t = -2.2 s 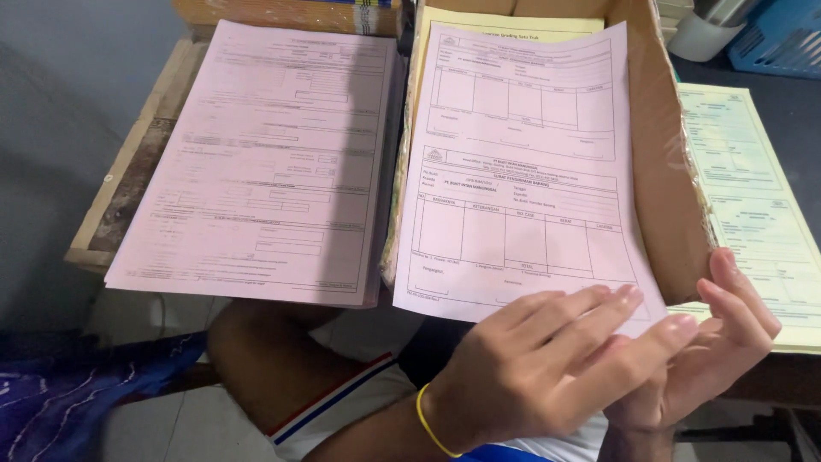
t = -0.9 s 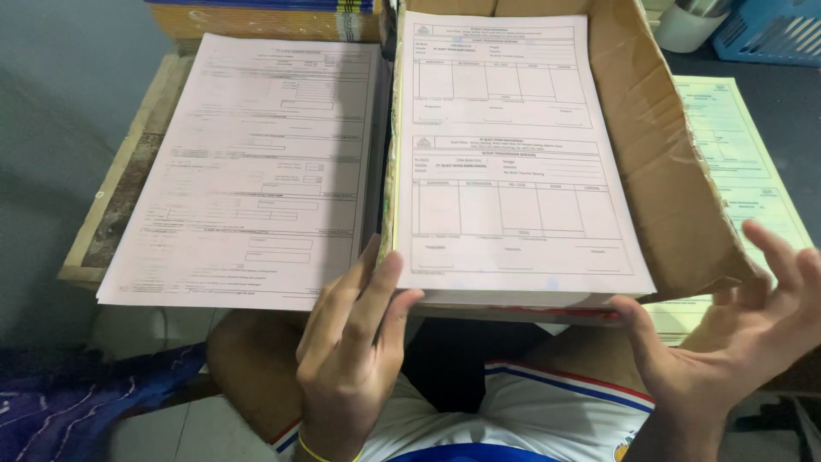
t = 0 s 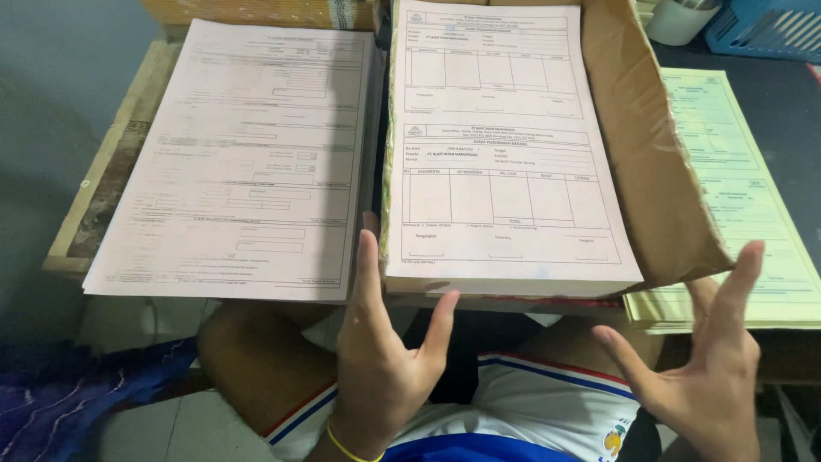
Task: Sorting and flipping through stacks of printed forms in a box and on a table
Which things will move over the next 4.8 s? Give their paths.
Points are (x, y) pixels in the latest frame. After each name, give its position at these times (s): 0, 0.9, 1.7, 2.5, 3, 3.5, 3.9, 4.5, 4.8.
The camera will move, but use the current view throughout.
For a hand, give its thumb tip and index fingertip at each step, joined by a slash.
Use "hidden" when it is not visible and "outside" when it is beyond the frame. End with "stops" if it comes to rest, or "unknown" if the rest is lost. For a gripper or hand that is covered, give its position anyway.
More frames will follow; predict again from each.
yellow four-panel form: (744, 180) (742, 183) (741, 189) (674, 160) (595, 126) (510, 163) (507, 135) stops
left hand: (452, 292)/(364, 243) (435, 300)/(371, 245) (432, 297)/(372, 239) (440, 297)/(375, 238) (493, 351)/(373, 232) (492, 356)/(365, 228) (440, 289)/(379, 235) (448, 292)/(394, 247) (375, 299)/(332, 253)
right hand: (610, 329)/(765, 244) (691, 350)/(669, 317) (734, 314)/(744, 289) unknown

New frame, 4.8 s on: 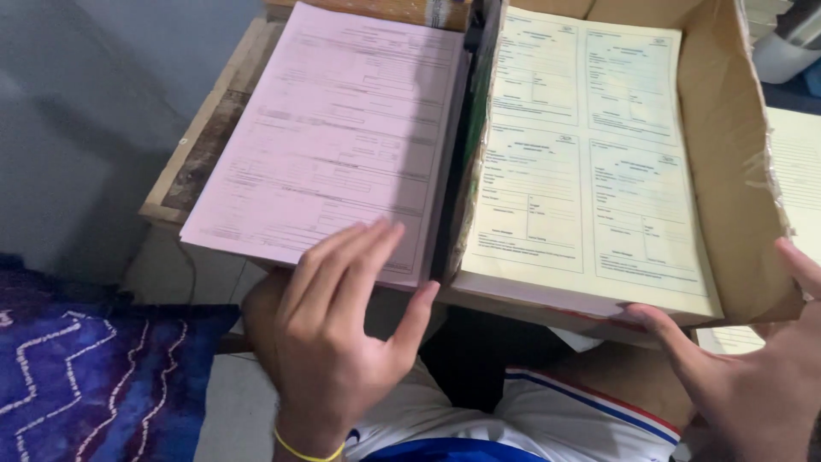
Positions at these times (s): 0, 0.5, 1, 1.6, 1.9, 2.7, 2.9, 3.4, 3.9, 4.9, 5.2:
pink form with dense print: (340, 136) (340, 136) (334, 145) (358, 170) (563, 175) (646, 199) (627, 186) (621, 157) (615, 153) stops
yellow form with lined tables: (798, 180) (798, 180) (798, 180) (798, 180) (798, 180) (798, 180) (798, 180) (798, 180) (798, 180) outside (819, 233)
left hand: (432, 277)/(400, 227) (405, 280)/(382, 236) (383, 290)/(382, 260) (386, 245)/(398, 225) (734, 360)/(731, 337) (585, 363)/(548, 327) (558, 337)/(524, 267) (504, 284)/(495, 253) (568, 324)/(527, 264) (549, 304)/(528, 258) (545, 308)/(525, 259)
right hand: (640, 308)/(786, 248) (641, 304)/(669, 275) (643, 299)/(645, 301) (647, 309)/(676, 274) (686, 343)/(810, 263) (681, 365)/outside (683, 374)/outside (673, 321)/outside (659, 355)/(743, 313) outside unknown

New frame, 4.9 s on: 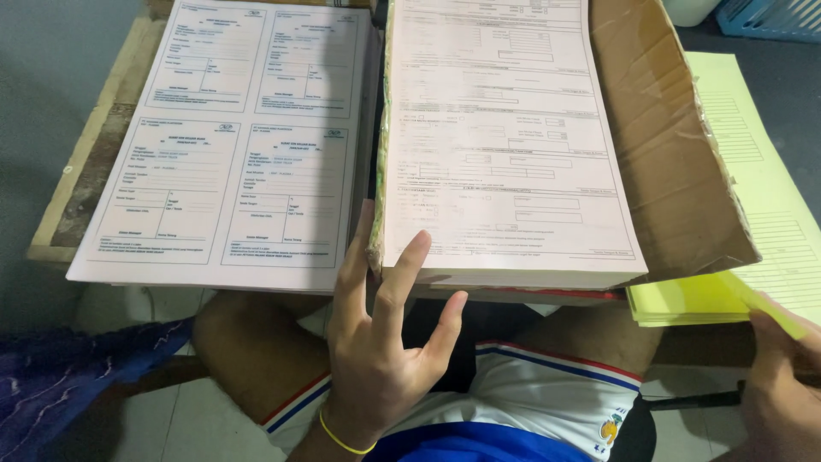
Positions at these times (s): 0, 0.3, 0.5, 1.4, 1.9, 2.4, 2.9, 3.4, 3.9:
yellow form with lined tables: (763, 186) (724, 174) (703, 167) (560, 123) (509, 142) (510, 122) stops
pink four-panel form: (237, 131) (237, 131) (237, 131) (237, 131) (237, 131) (237, 131) (237, 131) (237, 131) (223, 154)
left hand: (459, 285)/(421, 242) (455, 290)/(417, 244) (458, 292)/(419, 247) (452, 337)/(349, 256) (470, 322)/(344, 253) (432, 285)/(361, 229) (448, 319)/(371, 267) (318, 331)/(265, 244) (222, 295)/(233, 296)

